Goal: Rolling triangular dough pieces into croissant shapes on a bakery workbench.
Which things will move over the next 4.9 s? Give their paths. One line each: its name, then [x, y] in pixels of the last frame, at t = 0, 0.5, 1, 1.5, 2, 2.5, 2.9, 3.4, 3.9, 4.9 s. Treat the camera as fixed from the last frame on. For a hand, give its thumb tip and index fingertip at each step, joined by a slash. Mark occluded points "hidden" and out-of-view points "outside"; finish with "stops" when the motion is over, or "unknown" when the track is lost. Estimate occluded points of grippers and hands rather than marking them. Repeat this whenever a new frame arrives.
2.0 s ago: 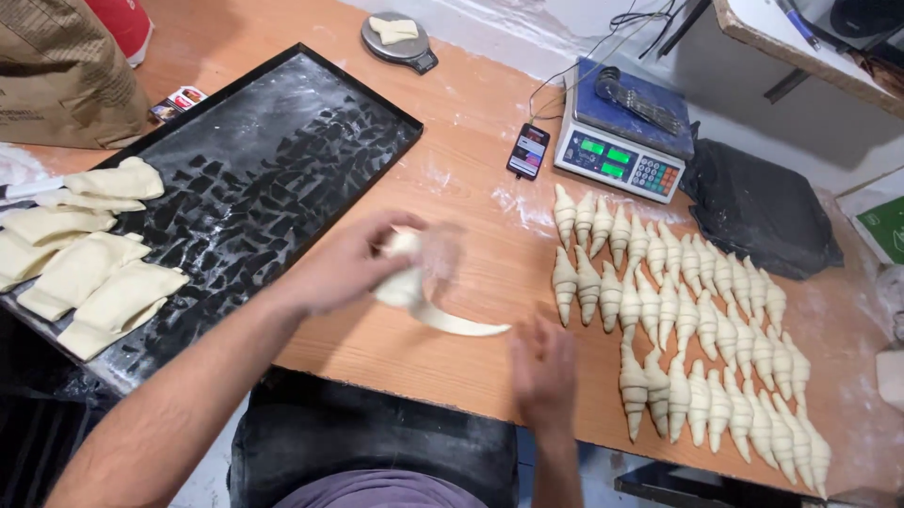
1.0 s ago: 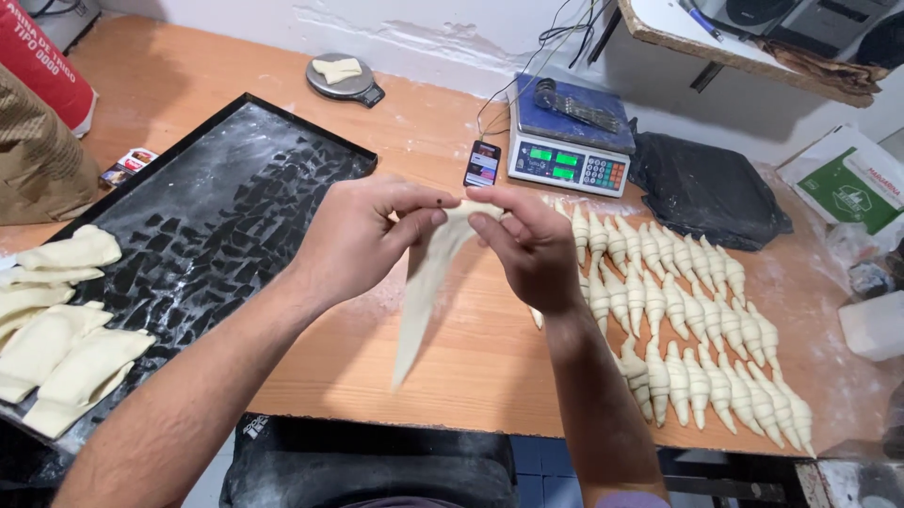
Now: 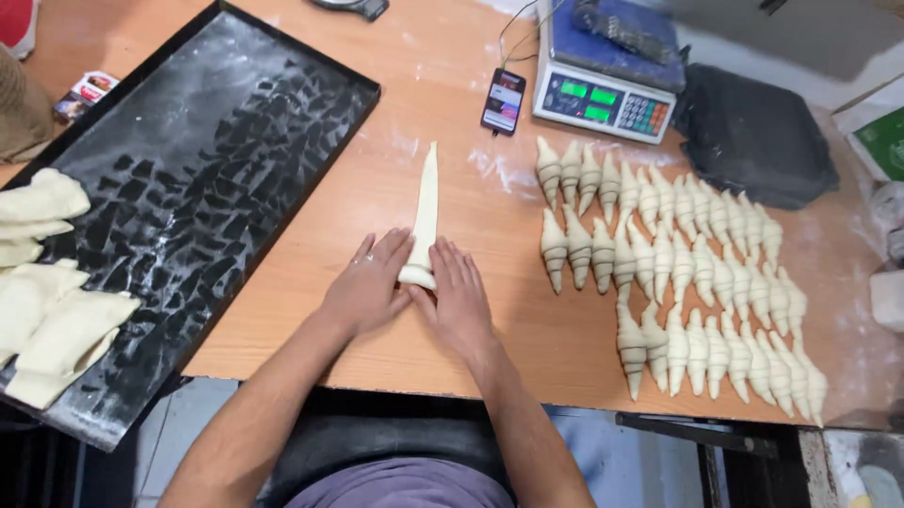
pale croissant dough piece: [421, 254] [422, 273] [428, 279] [427, 272] [423, 311] [429, 285] [424, 310] [420, 326] [396, 317] [607, 318]
left hand: [413, 290]/[409, 237] [403, 345]/[409, 298] [417, 302]/[419, 282] [421, 293]/[409, 237] [409, 342]/[409, 303] [421, 300]/[416, 261] [420, 347]/[412, 287] [413, 346]/[414, 311] [475, 306]/[440, 256] [425, 311]/[426, 273]
right hand: [413, 290]/[431, 248] [425, 344]/[432, 298] [429, 305]/[442, 282] [418, 284]/[452, 232] [434, 342]/[435, 310] [431, 305]/[445, 271] [417, 346]/[431, 288] [429, 333]/[438, 312] [481, 285]/[497, 292] [579, 322]/[608, 310]

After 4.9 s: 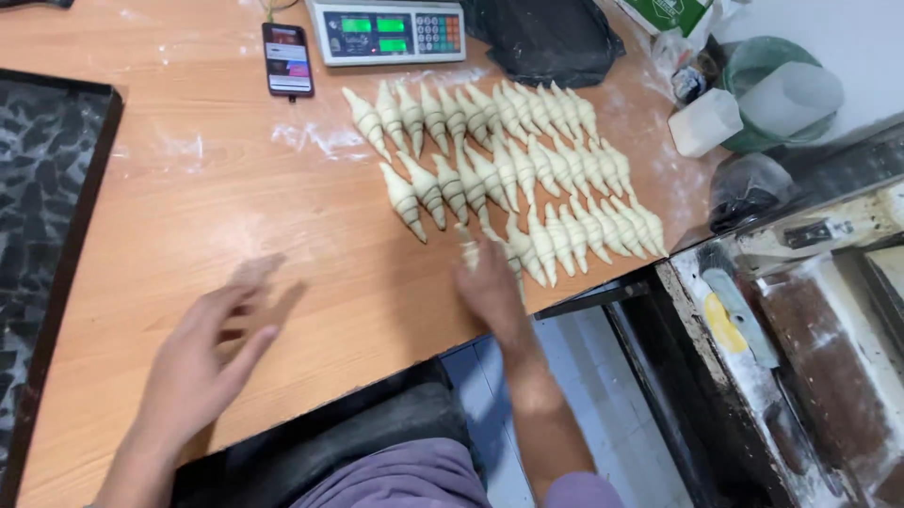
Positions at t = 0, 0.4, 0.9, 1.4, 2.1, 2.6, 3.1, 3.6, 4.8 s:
pale croissant dough piece: [472, 254] [487, 266] stops
pale croissant dough piece: outside outside outside outside [233, 341] [258, 334] [263, 341] [247, 357] [278, 330]
left hand: [276, 338]/[261, 296] [135, 387]/[127, 378] [117, 415]/[101, 412] outside/[34, 346] [202, 358]/[238, 326] [198, 366]/[228, 339] [243, 361]/[243, 335] [192, 308]/[160, 341] [254, 382]/[257, 305]
right hand: [451, 268]/[472, 245] [207, 315]/[191, 270] outside outside [221, 395]/[218, 386] [333, 252]/[325, 250] [291, 351]/[282, 360] [266, 376]/[277, 381] [282, 392]/[280, 321]

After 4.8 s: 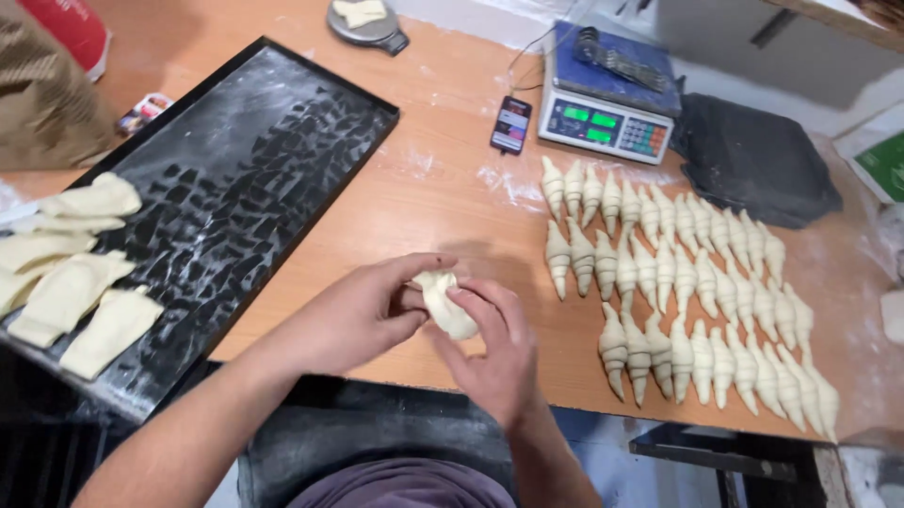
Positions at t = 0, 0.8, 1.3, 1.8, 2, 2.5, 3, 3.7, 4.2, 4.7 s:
pale croissant dough piece: [445, 301] [491, 211] [439, 278] [442, 281] [436, 309] [436, 288] [432, 300] [435, 312] [436, 302] [436, 290]
left hand: [430, 320]/[455, 270] [489, 168]/[505, 137] [401, 324]/[416, 298] [430, 312]/[432, 283] [423, 346]/[426, 325] [431, 314]/[420, 260] [423, 368]/[419, 321] [419, 360]/[422, 319] [429, 318]/[427, 287] [431, 313]/[429, 260]
right hand: [433, 343]/[463, 288] [538, 191]/[532, 154] [455, 331]/[442, 312] [443, 321]/[453, 287] [450, 347]/[447, 327] [428, 310]/[456, 262] [419, 369]/[436, 323] [432, 361]/[439, 321] [438, 320]/[449, 290] [428, 313]/[451, 266]

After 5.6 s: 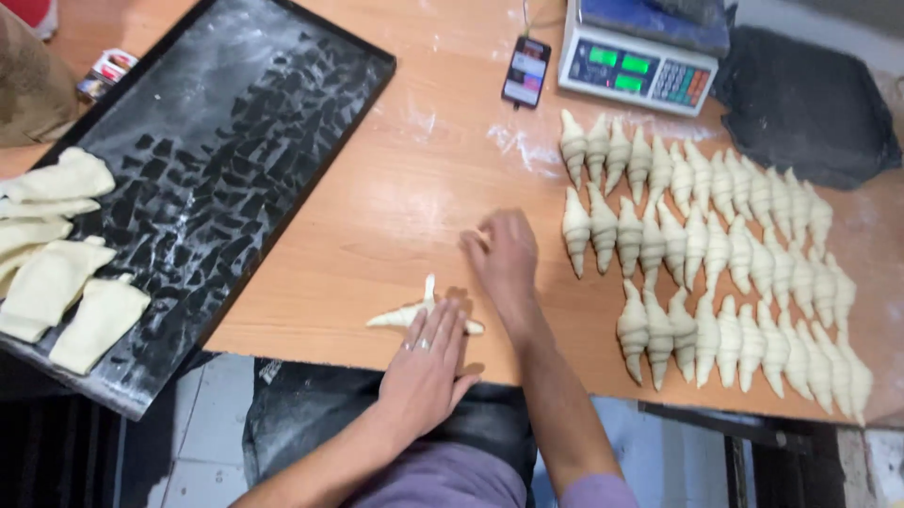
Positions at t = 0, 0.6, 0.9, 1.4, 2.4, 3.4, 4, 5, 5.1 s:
pale croissant dough piece: [417, 316] [465, 234] [516, 247] [530, 109] hidden [562, 154] stops
pale croissant dough piece: [65, 176] [65, 176] [65, 176] [65, 176] [70, 164] [401, 300] [445, 321] [448, 313] [478, 331]
left hand: [475, 372]/[466, 312] [447, 245]/[449, 225] [482, 226]/[485, 183] [341, 253]/[337, 225] [320, 245]/[344, 238] [367, 289]/[405, 283] [476, 323]/[480, 302] [449, 310]/[459, 262] [474, 346]/[493, 294]
right hand: [465, 234]/[483, 229] [511, 284]/[517, 279] [515, 226]/[501, 209] [530, 134]/[557, 92] [58, 181]/[82, 157] [390, 328]/[389, 318] [468, 315]/[453, 308] [477, 357]/[506, 301] [459, 373]/[496, 317]

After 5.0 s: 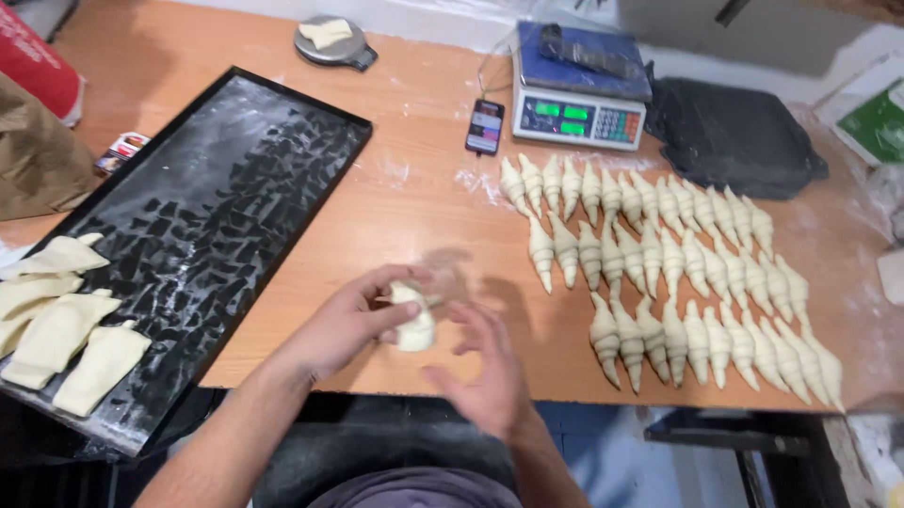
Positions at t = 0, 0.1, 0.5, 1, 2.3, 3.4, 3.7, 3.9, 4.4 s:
pale croissant dough piece: [412, 317] [434, 323] [456, 323] [454, 210] [405, 294] [404, 289] [402, 323] [403, 301] [407, 323]
left hand: [410, 311]/[419, 273] [426, 330]/[443, 289] [450, 303]/[452, 265] [425, 210]/[439, 188] [403, 386]/[404, 335] [402, 313]/[392, 269] [392, 354]/[392, 321] [407, 366]/[399, 312] [401, 347]/[397, 322]
right hand: [441, 355]/[462, 302] [421, 362]/[445, 305] [493, 294]/[498, 250] [476, 209]/[472, 185] [412, 380]/[419, 330] [406, 312]/[422, 269] [413, 354]/[415, 318] [404, 359]/[415, 310] [421, 343]/[420, 315]

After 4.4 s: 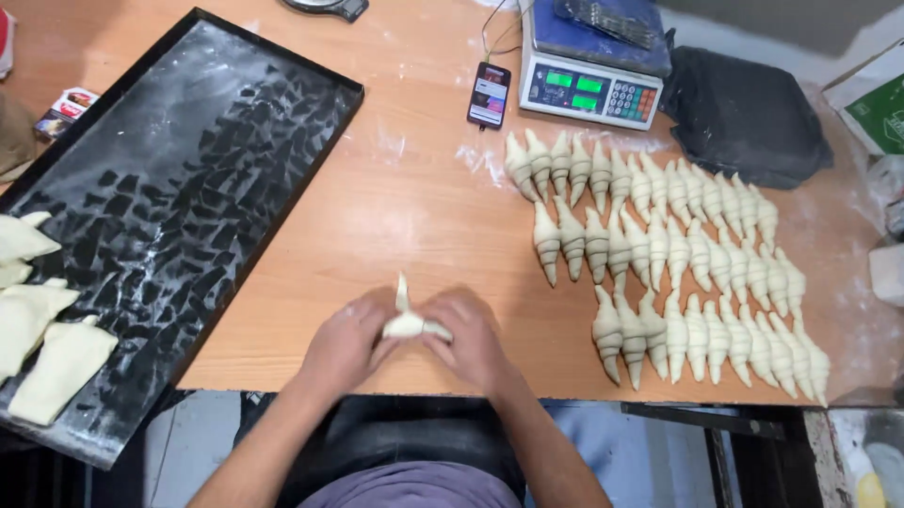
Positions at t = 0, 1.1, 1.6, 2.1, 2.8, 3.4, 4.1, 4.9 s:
pale croissant dough piece: [408, 325] [396, 330] [413, 261] [494, 336] [593, 337] stops
pale croissant dough piece: [23, 237] [23, 237] [23, 237] [23, 237] [23, 237] outside [324, 292] [405, 330]
left hand: [398, 342]/[393, 314] [423, 393]/[431, 352] [451, 237]/[422, 223] [495, 293]/[490, 281] [304, 307]/[298, 304] [289, 321]/[274, 295] [247, 305]/[324, 279] [412, 330]/[415, 314]
right hand: [421, 340]/[420, 311] [400, 290]/[423, 284] [487, 332]/[501, 339] [517, 316]/[499, 297] [369, 265]/[382, 224] outside [306, 315]/[286, 291] [506, 333]/[486, 304]

